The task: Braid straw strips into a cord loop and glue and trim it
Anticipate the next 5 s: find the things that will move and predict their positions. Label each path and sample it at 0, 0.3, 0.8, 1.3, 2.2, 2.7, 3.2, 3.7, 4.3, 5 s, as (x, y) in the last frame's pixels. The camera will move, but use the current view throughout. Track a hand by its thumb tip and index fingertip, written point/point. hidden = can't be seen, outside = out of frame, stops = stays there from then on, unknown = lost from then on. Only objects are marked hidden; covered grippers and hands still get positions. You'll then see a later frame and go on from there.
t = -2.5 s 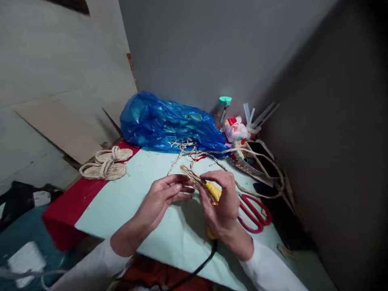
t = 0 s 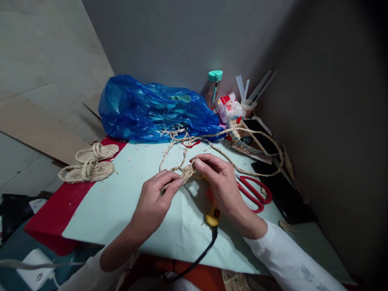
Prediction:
small braided straw loop: (187, 173) (188, 175) (182, 168) (182, 166) (195, 156) (175, 174) (170, 180) (179, 169) (178, 175) (173, 175)
left hand: (182, 179)/(183, 186) (182, 183)/(179, 201) (173, 179)/(170, 194) (177, 180)/(175, 198) unknown
right hand: (194, 162)/(192, 163) (195, 163)/(191, 162) (199, 156)/(195, 163) (178, 178)/(184, 194) (198, 160)/(198, 178) (177, 185)/(189, 198) (173, 192)/(184, 204) (180, 179)/(187, 194) (192, 166)/(182, 164) (186, 178)/(176, 172)

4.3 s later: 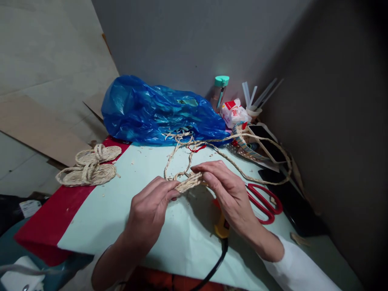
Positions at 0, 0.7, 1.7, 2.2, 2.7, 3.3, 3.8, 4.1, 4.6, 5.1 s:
small braided straw loop: (189, 183) (184, 183) hidden hidden (141, 200) (73, 234) (45, 237) (49, 237) (72, 233) (68, 232)
woven straw sandal: (87, 174) (87, 174) (87, 174) (87, 174) (87, 174) (87, 174) (86, 176) (85, 179) (97, 178) (111, 167)
woven straw sandal: (99, 154) (99, 154) (99, 154) (99, 154) (99, 154) (99, 154) (99, 154) (91, 159) (78, 169) (90, 159)
left hand: (174, 188)/(182, 188) (168, 186)/(179, 181) (150, 212)/(158, 217) (151, 224)/(153, 235) (104, 212)/(118, 199) (71, 228)/(80, 233) (42, 232)/(59, 240) (47, 232)/(62, 242) (68, 230)/(76, 239) (67, 225)/(75, 238)
right hand: (206, 174)/(194, 171) (198, 187)/(188, 179) unknown

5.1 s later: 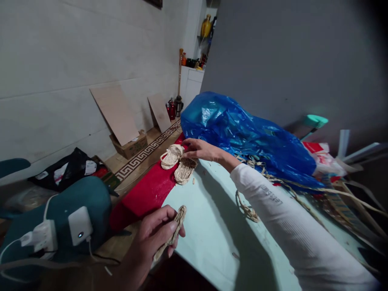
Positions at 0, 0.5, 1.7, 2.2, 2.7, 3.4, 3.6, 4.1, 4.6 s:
small braided straw loop: (176, 224) (179, 221) (180, 233) (176, 276) (235, 224) (324, 235) (324, 229) (330, 225) (335, 225)
woven straw sandal: (185, 169) (185, 170) (188, 162) stops
left hand: (179, 219)/(179, 232) (183, 219)/(180, 232) (183, 231)/(182, 244) (181, 279)/(179, 289) (242, 227)/(231, 219) (328, 235)/(322, 239) (324, 215)/(315, 215) (319, 227)/(314, 236) (310, 200)/(297, 205)
right hand: (184, 155)/(182, 149) (186, 186)/(185, 184) (201, 179)/(204, 166) (145, 242)/(143, 201) (213, 290)/(186, 278) (338, 237)/(323, 238) (344, 230)/(332, 234) (345, 229)/(336, 233) (353, 226)/(342, 229)

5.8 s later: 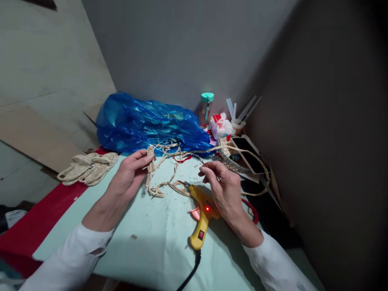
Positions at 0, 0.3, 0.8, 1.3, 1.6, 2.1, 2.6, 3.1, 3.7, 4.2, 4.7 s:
small braided straw loop: (150, 162) (145, 161) (142, 173) (141, 174) (141, 176) (141, 178) (141, 181) hidden hidden hidden (139, 183)
yellow hot glue gun: (204, 211) (204, 211) (204, 211) (204, 211) (204, 211) (204, 211) (204, 211) (204, 211) (204, 211) (191, 209) (206, 216)
long braided straw cord: (200, 158) (200, 158) (200, 158) (200, 158) (200, 158) (200, 158) (200, 158) (200, 158) (197, 160) (204, 164) (206, 165)
left hand: (157, 157)/(152, 155) (150, 156)/(147, 157) (150, 167)/(149, 161) (151, 166)/(148, 162) (148, 167)/(147, 163) (148, 169)/(147, 166) (146, 170)/(146, 167) (164, 182)/(164, 177) (161, 176)/(163, 180) (158, 168)/(157, 171) (153, 155)/(151, 154)
right hand: (203, 167)/(202, 173) (211, 163)/(214, 179) (195, 178)/(192, 183) (252, 159)/(243, 158) (252, 152)/(248, 152) (224, 146)/(225, 141) (224, 153)/(227, 149) (225, 146)/(227, 147) (203, 178)/(201, 179) (183, 234)/(182, 240) (197, 251)/(192, 249)

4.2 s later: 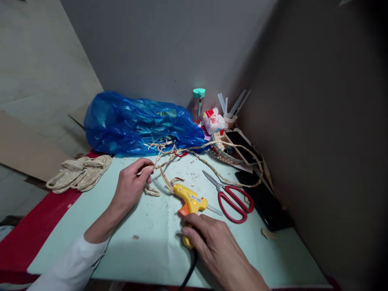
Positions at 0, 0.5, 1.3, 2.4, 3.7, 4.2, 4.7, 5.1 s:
yellow hot glue gun: (191, 204) (206, 209) (187, 207) (185, 196) stops
long braided straw cord: (200, 159) (202, 160) (203, 157) (192, 153) (191, 71) outside (215, 53) (184, 117)
left hand: (155, 167)/(155, 169) (148, 154)/(146, 154) (195, 186)/(198, 194) (192, 151)/(191, 147) outside outside (161, 91)/(165, 83) (171, 127)/(174, 116)
right hand: (185, 229)/(184, 234) (200, 243)/(195, 241) (198, 218)/(190, 228) (192, 155)/(194, 153) (202, 155)/(202, 161) (319, 21)/(291, 70) (282, 2)/(248, 41) (179, 143)/(177, 133)

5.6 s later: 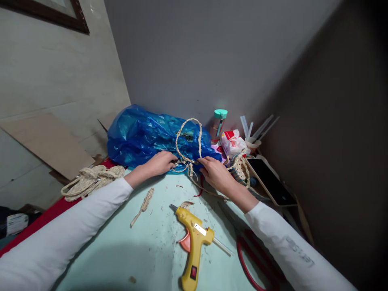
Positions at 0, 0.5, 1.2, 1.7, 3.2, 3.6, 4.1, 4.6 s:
long braided straw cord: (199, 137) (202, 141) (215, 150) (210, 149) (201, 167) (194, 213) (197, 224) (184, 223)
left hand: (176, 165)/(178, 165) (173, 163)/(179, 163) (175, 154)/(175, 153) (167, 144)/(165, 135) (167, 176)/(166, 169) (180, 225)/(179, 213) (175, 226)/(180, 218) (174, 230)/(169, 215)
right hand: (199, 170)/(198, 164) (203, 172)/(197, 167) (269, 183)/(274, 180) (256, 178)/(263, 176) (258, 149)/(258, 144) (203, 234)/(195, 219) (222, 242)/(210, 256) (202, 280)/(184, 274)

